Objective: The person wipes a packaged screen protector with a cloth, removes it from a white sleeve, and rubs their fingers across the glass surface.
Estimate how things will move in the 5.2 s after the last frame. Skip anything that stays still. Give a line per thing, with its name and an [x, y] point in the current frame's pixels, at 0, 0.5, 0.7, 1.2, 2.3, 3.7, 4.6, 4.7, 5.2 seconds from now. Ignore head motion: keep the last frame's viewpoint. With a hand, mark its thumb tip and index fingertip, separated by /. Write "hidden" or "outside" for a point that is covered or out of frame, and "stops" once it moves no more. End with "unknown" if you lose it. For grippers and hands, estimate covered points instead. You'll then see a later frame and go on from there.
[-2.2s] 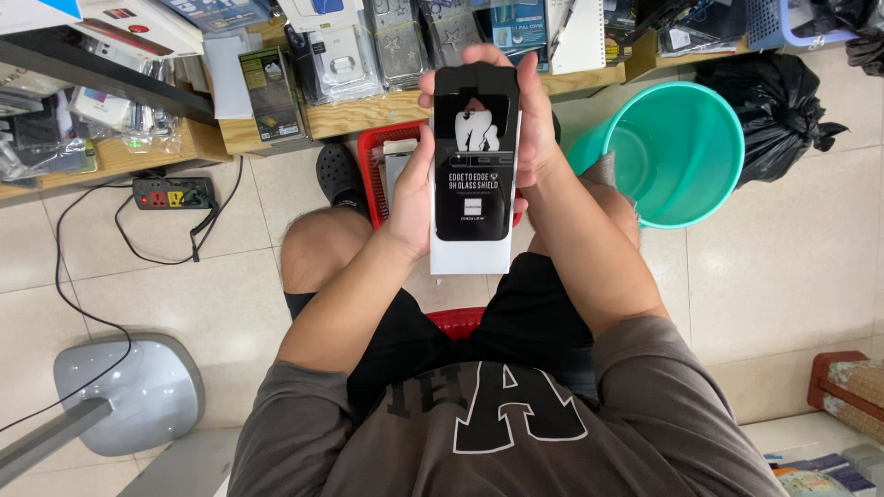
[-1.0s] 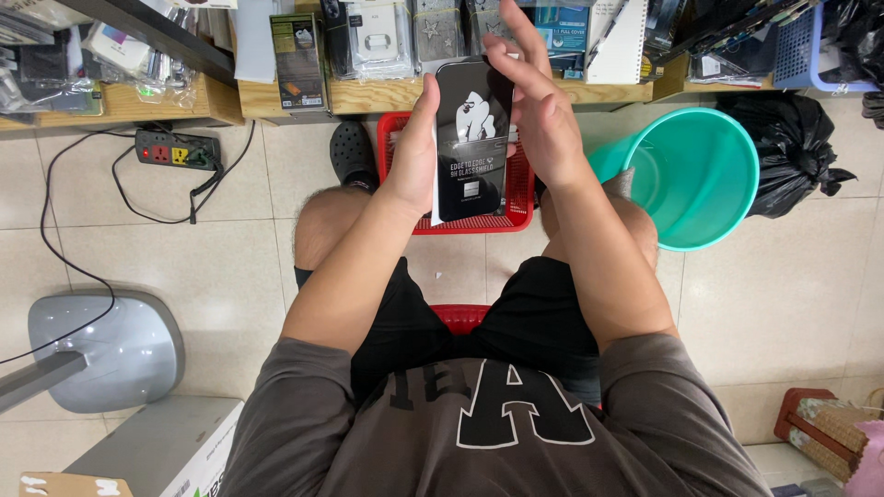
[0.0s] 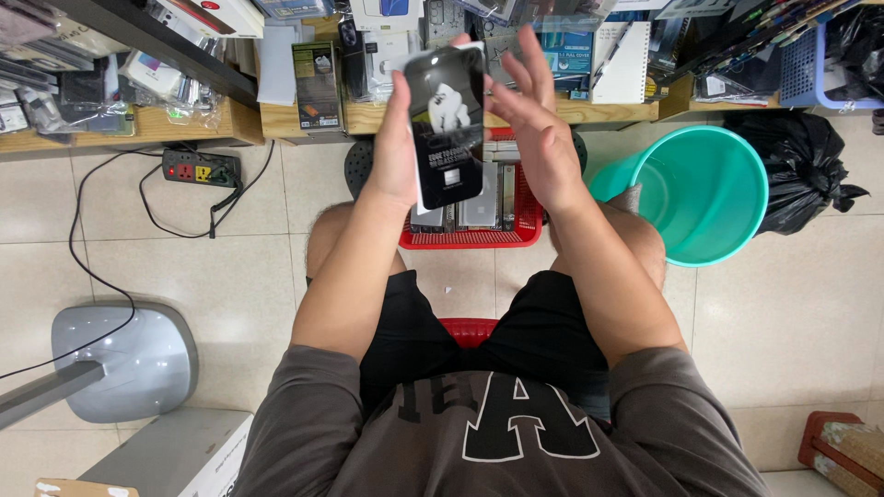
black glass screen protector with gorilla print: [446, 127] [472, 143] [476, 149] [473, 149] [469, 154] [405, 119] [434, 131] [432, 131] [393, 110]
white protective sleeve: [418, 191] [448, 210] [447, 212] [449, 219] [439, 215] [390, 188] [397, 202] [397, 201] [383, 181]
left hand: [398, 74]/[464, 42] [437, 96]/[479, 77] [437, 101]/[484, 74] [432, 100]/[474, 76] [429, 104]/[480, 82] [339, 62]/[432, 56] [376, 68]/[464, 73] [377, 67]/[465, 76] [318, 55]/[405, 42]
right hand: [544, 135]/[493, 99] [459, 182]/[448, 99] [481, 154]/[481, 73] [466, 159]/[460, 78] [481, 169]/[486, 82] [420, 253]/[391, 194] [503, 163]/[453, 124] [496, 166]/[446, 131] [458, 211]/[414, 190]

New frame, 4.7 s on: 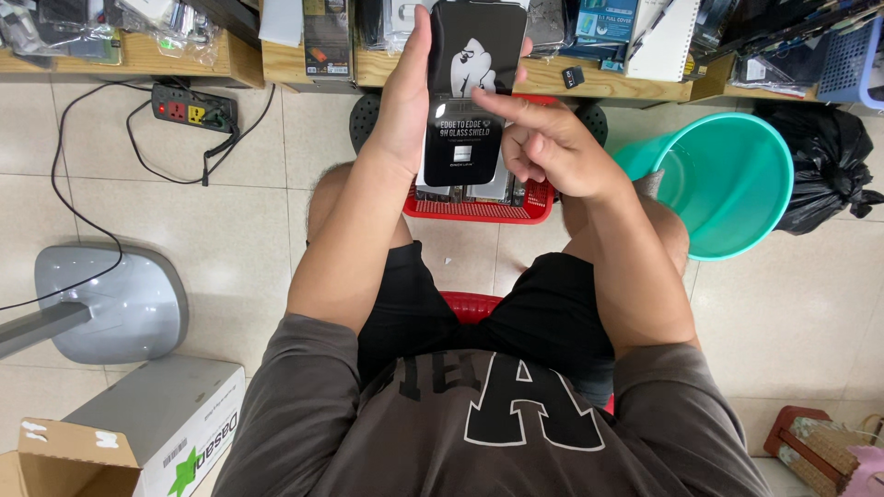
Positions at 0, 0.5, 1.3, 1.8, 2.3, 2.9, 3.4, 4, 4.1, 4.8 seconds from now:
black glass screen protector with gorilla print: [470, 94] [424, 65] [456, 78] [450, 79] [445, 79] [497, 126] [502, 123] [502, 114] [503, 101] [661, 44]
white protective sleeve: [421, 171] [405, 146] [426, 163] [419, 158] [415, 159] [452, 190] [458, 190] [496, 111] [476, 110] [438, 49]
left hand: [416, 11]/[513, 33] outside [398, 3]/outside outside [378, 1]/outside [458, 56]/[515, 38] [472, 50]/[535, 30] [462, 42]/[529, 19] [463, 34]/outside [397, 9]/outside
right hand: [536, 142]/[479, 95] [485, 187]/[436, 158] [440, 214]/[420, 138] [464, 179]/[458, 92] [472, 187]/[459, 107] [517, 139]/[533, 37] [514, 125]/[542, 28] [539, 110]/[575, 21] [494, 121]/[567, 24] [694, 82]/outside

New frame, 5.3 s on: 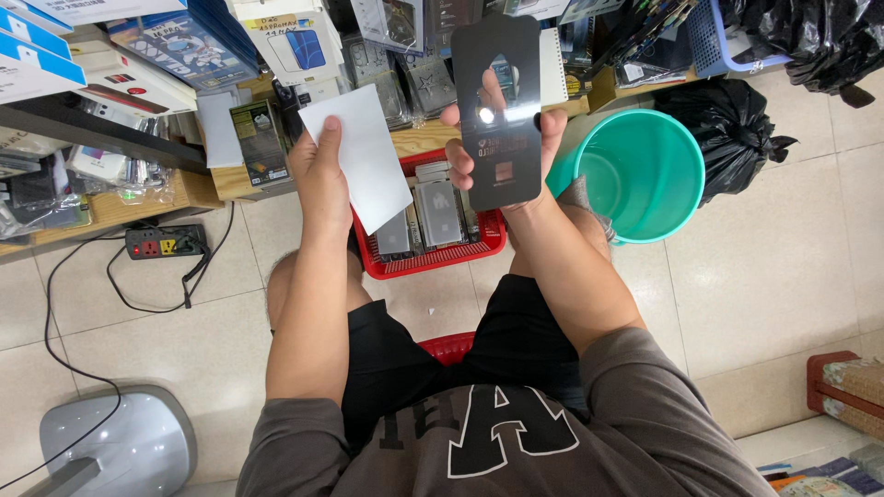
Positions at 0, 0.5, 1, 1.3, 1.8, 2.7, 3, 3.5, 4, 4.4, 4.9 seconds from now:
black glass screen protector with gorilla print: [499, 113] [489, 147] [487, 151] [490, 140] [465, 136] stops
white protective sleeve: [359, 156] [370, 160] [380, 167] [380, 164] [378, 166] [380, 160] [380, 160] [378, 161] [381, 162] [391, 167] [392, 166]
left hand: [333, 122]/[343, 112] [356, 118]/[372, 125] [363, 126]/[377, 127] [362, 127]/[376, 129] [366, 128]/[375, 145] [367, 121]/[368, 152] [368, 123]/[373, 150] [367, 123]/[378, 141] [369, 126]/[379, 143] [383, 127]/[397, 137] [379, 127]/[392, 136]
right hand: [546, 117]/[488, 79] [539, 159]/[480, 87] [521, 97]/[461, 69] [534, 72]/[468, 42] [508, 86]/[447, 55] [497, 72]/[443, 71] [506, 71]/[443, 62] [513, 72]/[446, 58] [506, 75]/[435, 59] [508, 73]/[437, 57] [518, 72]/[449, 50]

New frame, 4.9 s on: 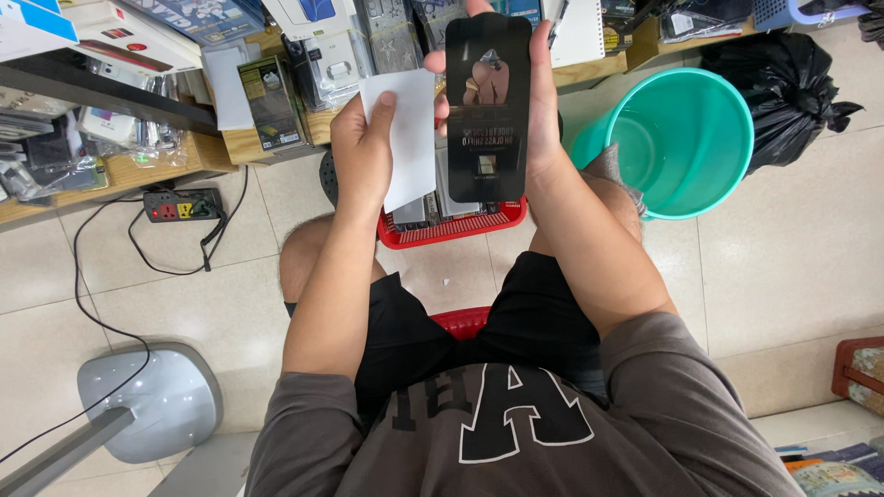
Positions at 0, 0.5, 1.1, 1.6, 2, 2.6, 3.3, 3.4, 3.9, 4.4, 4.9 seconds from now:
black glass screen protector with gorilla print: [488, 109] [480, 137] [490, 100] [508, 57] [503, 64] [491, 75] [478, 48] [480, 61] hidden hidden hidden
white protective sleeve: [402, 138] [399, 140] [405, 134] [419, 113] [438, 115] [437, 130] [447, 172] [449, 177] [429, 167] [394, 120] [411, 194]
left hand: [387, 94]/[403, 104] [390, 97]/[404, 107] [397, 101]/[402, 110] [424, 114]/[411, 125] [432, 120]/[425, 125] [443, 127]/[442, 120] [453, 129]/[457, 135] [457, 135]/[462, 136] [431, 112]/[431, 124] [336, 65]/[324, 46] [280, 80]/[275, 73]
right hand: [547, 29]/[468, 2] [538, 68]/[460, 51] [546, 43]/outside [585, 5]/outside [571, 1]/[557, 3] [565, 0]/[559, 3] [565, 0]/outside [566, 0]/outside [463, 72]/[428, 96] [420, 127]/[418, 125] [430, 203]/[433, 204]

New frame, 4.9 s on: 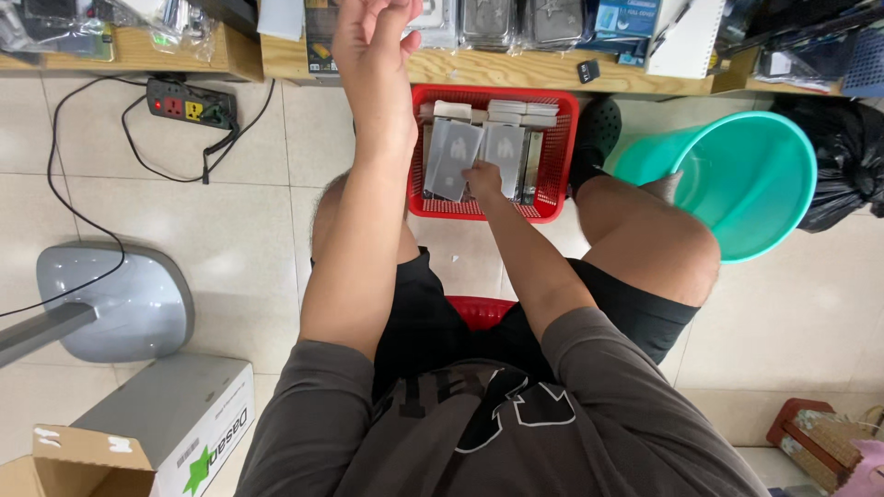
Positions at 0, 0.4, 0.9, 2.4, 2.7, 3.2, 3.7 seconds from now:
white protective sleeve: [503, 157] [503, 157] [501, 158] [507, 50] [503, 58] [509, 66] [513, 77]
left hand: [404, 8]/outside outside/[408, 15] [446, 6]/[441, 11] [508, 10]/outside [504, 14]/[496, 0] [510, 26]/[501, 10] [472, 23]/outside
right hand: [464, 172]/[468, 175] [465, 160]/[476, 159] [490, 172]/[517, 170] [505, 136]/[558, 31] [501, 131]/[502, 103] [497, 133]/[505, 103] [507, 138]/[493, 129]

